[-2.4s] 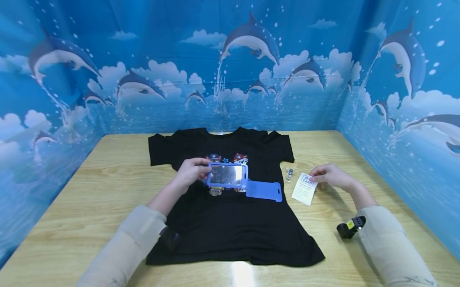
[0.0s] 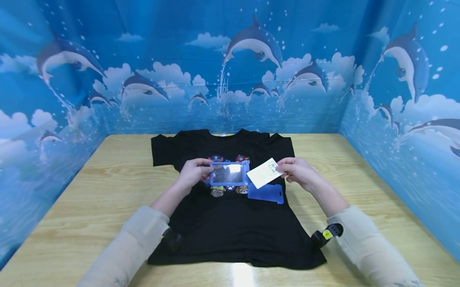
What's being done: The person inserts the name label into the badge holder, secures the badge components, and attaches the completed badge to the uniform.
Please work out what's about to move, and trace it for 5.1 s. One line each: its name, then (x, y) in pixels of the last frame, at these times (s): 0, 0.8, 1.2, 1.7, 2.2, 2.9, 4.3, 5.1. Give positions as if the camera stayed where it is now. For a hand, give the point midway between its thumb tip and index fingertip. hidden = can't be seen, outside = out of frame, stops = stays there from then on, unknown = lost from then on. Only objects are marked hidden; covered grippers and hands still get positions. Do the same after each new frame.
white ID card: (264, 173) (256, 168) (254, 169) (253, 171) (252, 171) (246, 170) (233, 172) (231, 173)
right hand: (276, 169) (268, 166) (266, 167) (266, 172) (264, 173) (258, 171) (246, 172) (247, 172)

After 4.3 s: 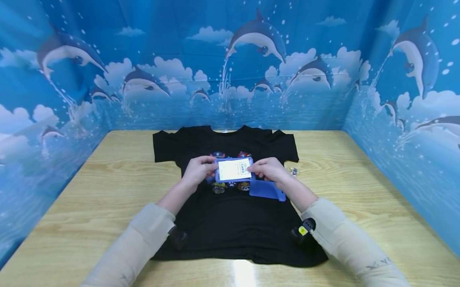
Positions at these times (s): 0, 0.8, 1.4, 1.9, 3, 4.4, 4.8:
right hand: (248, 170) (249, 169) (258, 167) (273, 169) (284, 177) (281, 185) (280, 187)

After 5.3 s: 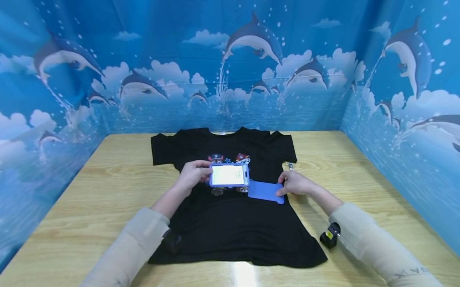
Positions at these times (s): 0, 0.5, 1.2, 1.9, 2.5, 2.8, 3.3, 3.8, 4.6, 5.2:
blue badge holder back cover: (266, 191) (266, 191) (268, 188) (274, 178) (272, 174) (269, 174) (265, 173) (262, 173) (259, 174) (258, 175)
right hand: (277, 189) (279, 188) (281, 185) (284, 170) (283, 167) (280, 166) (276, 165) (272, 165) (269, 167) (269, 168)

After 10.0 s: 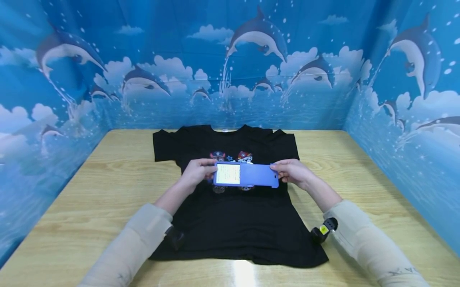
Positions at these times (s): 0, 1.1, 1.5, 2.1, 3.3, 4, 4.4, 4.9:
white ID card: (231, 174) (226, 174) (224, 174) (223, 174) (219, 172) stops
blue badge holder back cover: (259, 175) (252, 175) (251, 175) (249, 174) (245, 173) stops
right hand: (270, 168) (268, 171) (266, 170) (266, 171) (261, 168) (262, 166) stops

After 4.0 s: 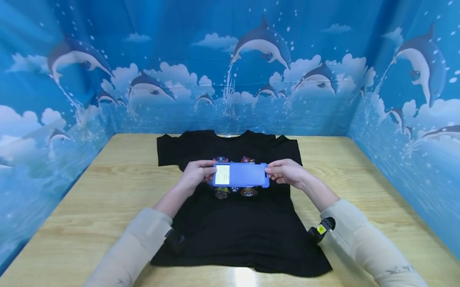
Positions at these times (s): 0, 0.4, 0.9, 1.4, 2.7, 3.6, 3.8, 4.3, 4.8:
left hand: (216, 165) (217, 165) (218, 166) (220, 167) (220, 166) (222, 168) stops

